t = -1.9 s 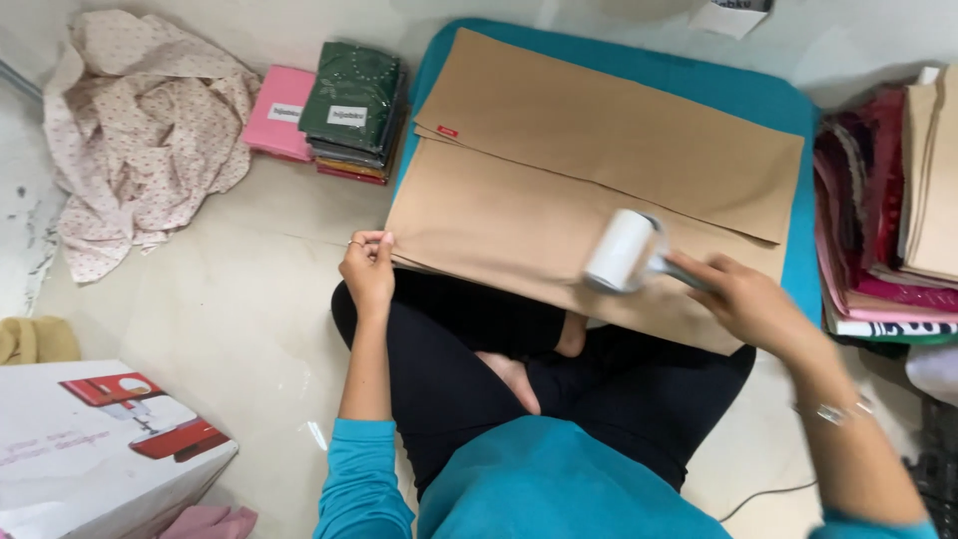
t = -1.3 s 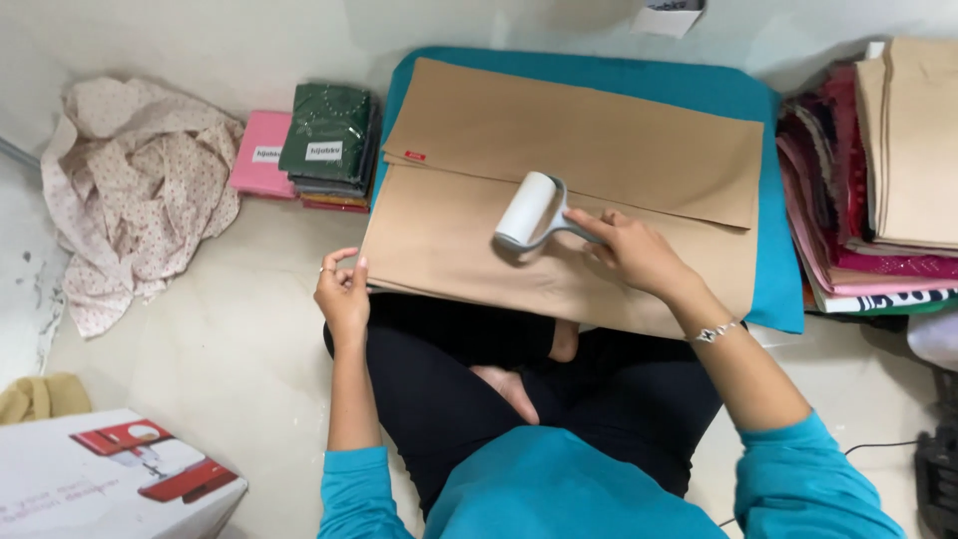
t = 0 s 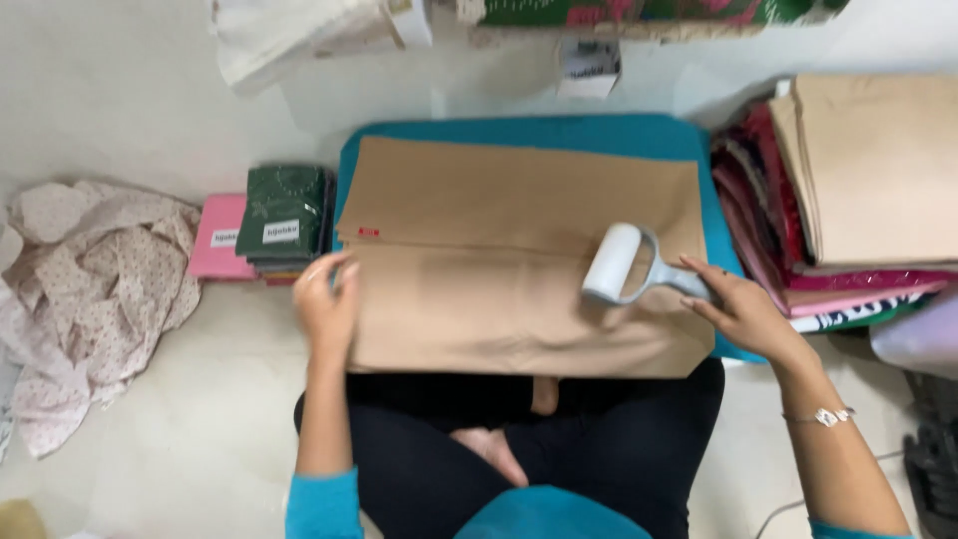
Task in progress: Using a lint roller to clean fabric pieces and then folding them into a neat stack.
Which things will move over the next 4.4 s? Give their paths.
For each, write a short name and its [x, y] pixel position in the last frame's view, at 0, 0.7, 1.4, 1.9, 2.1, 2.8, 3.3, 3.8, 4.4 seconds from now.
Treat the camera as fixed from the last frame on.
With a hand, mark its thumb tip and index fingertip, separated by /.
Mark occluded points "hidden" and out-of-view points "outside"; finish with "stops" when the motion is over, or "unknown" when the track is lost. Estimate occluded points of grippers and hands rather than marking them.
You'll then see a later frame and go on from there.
white lint roller with grey handle: [630, 268] [633, 185] [634, 136] [597, 194] [532, 208] [484, 272] [517, 288] [564, 283] [690, 298]
tan fabric with red tag: [524, 258] [550, 267] [532, 230] [533, 215] stops
left hand: [353, 268]/[349, 258] [409, 160]/[411, 150] [371, 114]/[371, 111] [436, 262]/[411, 225] [409, 284]/[381, 257] [358, 302]/[359, 270] [442, 269]/[422, 246] [467, 285]/[431, 247] [468, 285]/[437, 246]
right hand: [686, 310]/[678, 264] [663, 202]/[673, 159] [683, 146]/[699, 122] [647, 216]/[657, 176] [577, 230]/[568, 205] [526, 275]/[520, 259] [565, 295]/[555, 278] [612, 302]/[601, 276] [736, 337]/[735, 306]

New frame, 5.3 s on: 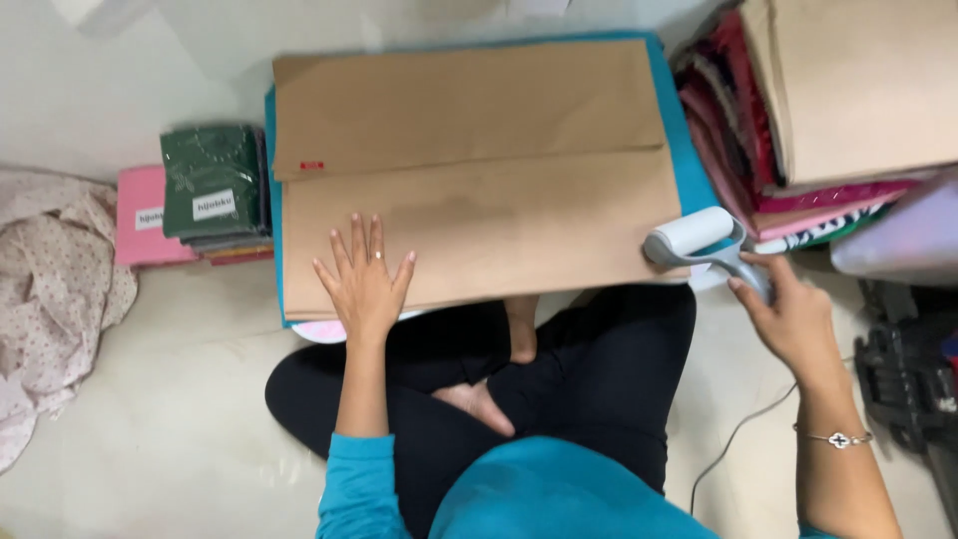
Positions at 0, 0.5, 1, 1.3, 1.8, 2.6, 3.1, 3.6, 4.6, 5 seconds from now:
tan fabric with red tag: [476, 177] [476, 177] [476, 177] [481, 178] [480, 180] [485, 180] [485, 175] [490, 180] [499, 194] [497, 190]
left hand: [413, 259]/[373, 220] [409, 251]/[371, 215] [404, 321]/[374, 262] [336, 322]/[342, 293] [304, 308]/[312, 301] [320, 339]/[323, 332] [328, 326]/[329, 323] [338, 234]/[343, 210] [355, 261]/[344, 233] [369, 340]/[364, 314]

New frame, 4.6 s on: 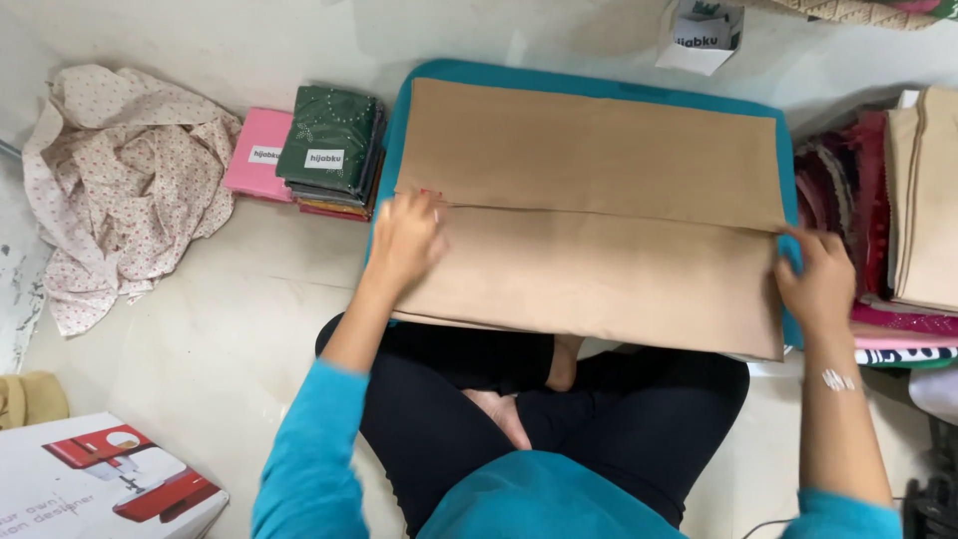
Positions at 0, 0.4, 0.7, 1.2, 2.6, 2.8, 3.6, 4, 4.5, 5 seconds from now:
tan fabric with red tag: [591, 217] [591, 213] [594, 204] [597, 189] [586, 166] [586, 166] [586, 166] [586, 166] [592, 165] [592, 189]
teal cloth cover: [590, 202] [590, 202] [590, 202] [590, 202] [590, 202] [579, 215] [595, 229] [589, 208] stops
left hand: [444, 238]/[443, 210] [438, 314]/[441, 289] [457, 318]/[450, 284] [412, 286]/[422, 282] [410, 113]/[385, 98] [378, 230]/[356, 215] [366, 263]/[360, 246] [424, 232]/[410, 200] [503, 139]/[515, 99] [445, 227]/[445, 223]
right hand: [788, 263]/[788, 229] [786, 366]/[767, 321] [804, 316]/[800, 286] [828, 252]/[824, 243] [793, 166]/[812, 154] [794, 284]/[805, 288] [826, 327]/[822, 343] [798, 228]/[808, 222] [725, 178]/[738, 142] [827, 310]/[822, 286]

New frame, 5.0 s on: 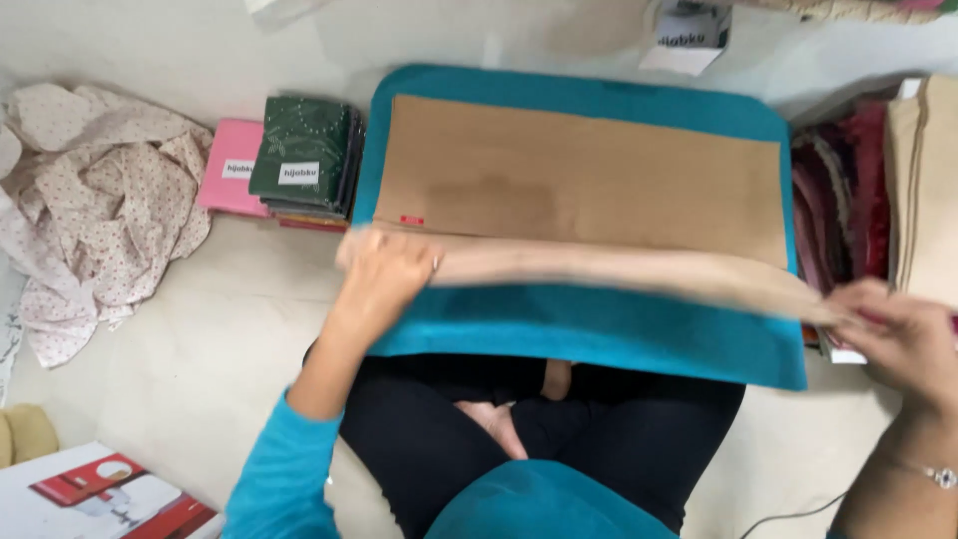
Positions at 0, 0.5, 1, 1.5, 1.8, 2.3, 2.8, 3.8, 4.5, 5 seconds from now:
tan fabric with red tag: [584, 207] [584, 231] [583, 236] [579, 235] [579, 240] [580, 232] [584, 224] [578, 234] [586, 237] [585, 225]
left hand: [425, 263]/[425, 258] [452, 234]/[454, 212] [396, 154]/[406, 145] [363, 134]/[375, 119] [405, 105]/[405, 69] [405, 84]/[400, 59] [501, 122]/[494, 110] [456, 327]/[494, 302] [423, 333]/[432, 321] [361, 338]/[379, 313]
right hand: [834, 333]/[829, 308] [745, 289]/[755, 259] [803, 247]/[777, 226] [789, 184]/[794, 164] [775, 135]/[778, 121] [785, 123]/[793, 115] [536, 142]/[521, 123] [755, 347]/[775, 323] [798, 371]/[808, 346] [834, 340]/[834, 328]

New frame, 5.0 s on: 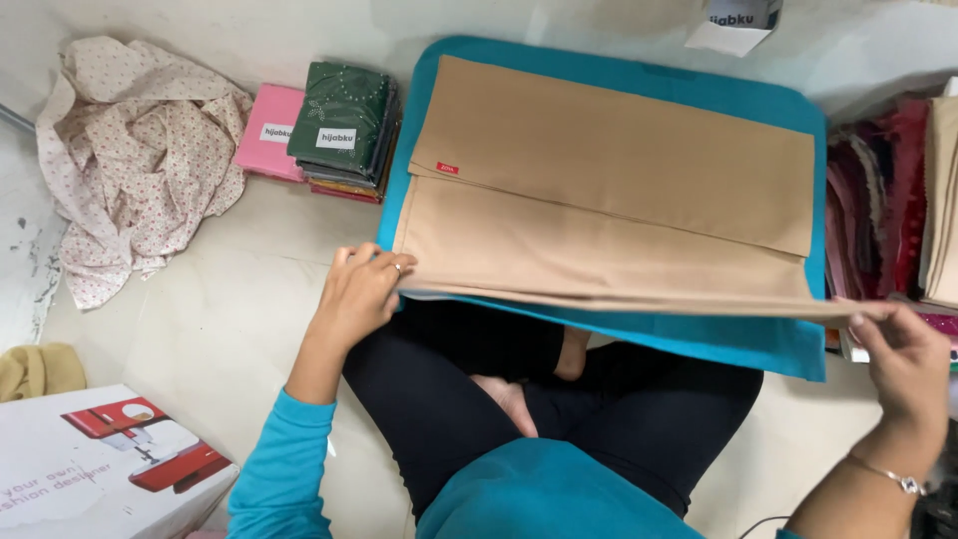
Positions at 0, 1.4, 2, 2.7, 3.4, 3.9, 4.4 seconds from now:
tan fabric with red tag: [611, 195] [623, 130] [623, 131] [625, 197] [611, 197] stops
left hand: [388, 289]/[408, 265] [447, 51]/[443, 44] [453, 44]/[449, 46] [409, 124]/[406, 129] [468, 139]/[472, 124] [526, 174]/[512, 131] [583, 186]/[569, 137]
right hand: [853, 320]/[854, 309] [826, 109]/[825, 112] [833, 107]/[828, 105] [869, 147]/[873, 145] [747, 138]/[761, 120] [654, 168]/[669, 130] [635, 197]/[657, 152]

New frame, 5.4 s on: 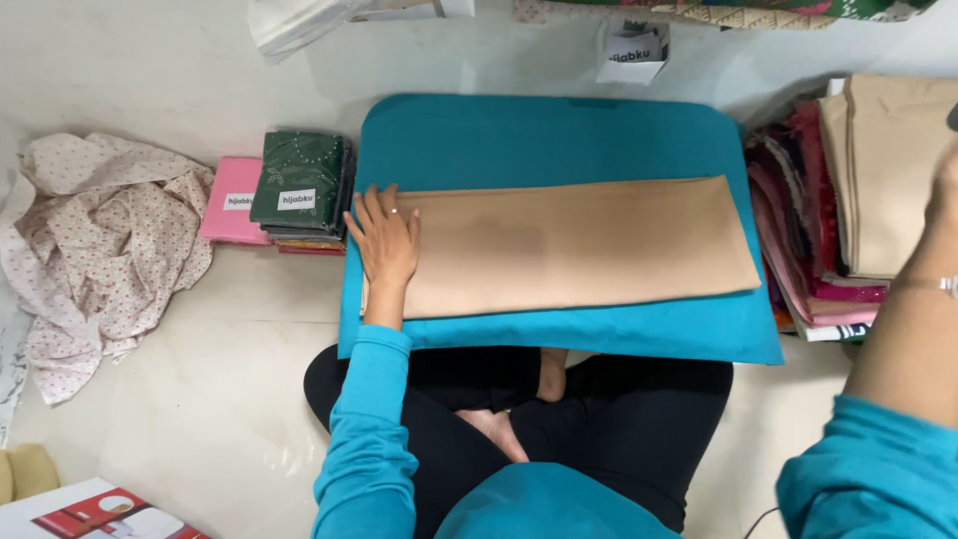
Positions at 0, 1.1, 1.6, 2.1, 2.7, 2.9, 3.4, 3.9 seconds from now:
white lint roller with grey handle: hidden [683, 170] [708, 261] [709, 251] [693, 188] [707, 272] [627, 190] [636, 281]
left hand: [415, 215]/[391, 190] [435, 221]/[409, 190] stops
right hand: outside/[957, 81] [689, 221]/[702, 188] [714, 316]/[728, 281] [715, 312]/[731, 271] [698, 238]/[713, 205] [715, 326]/[729, 286] [641, 242]/[650, 204] [657, 341]/[662, 294]

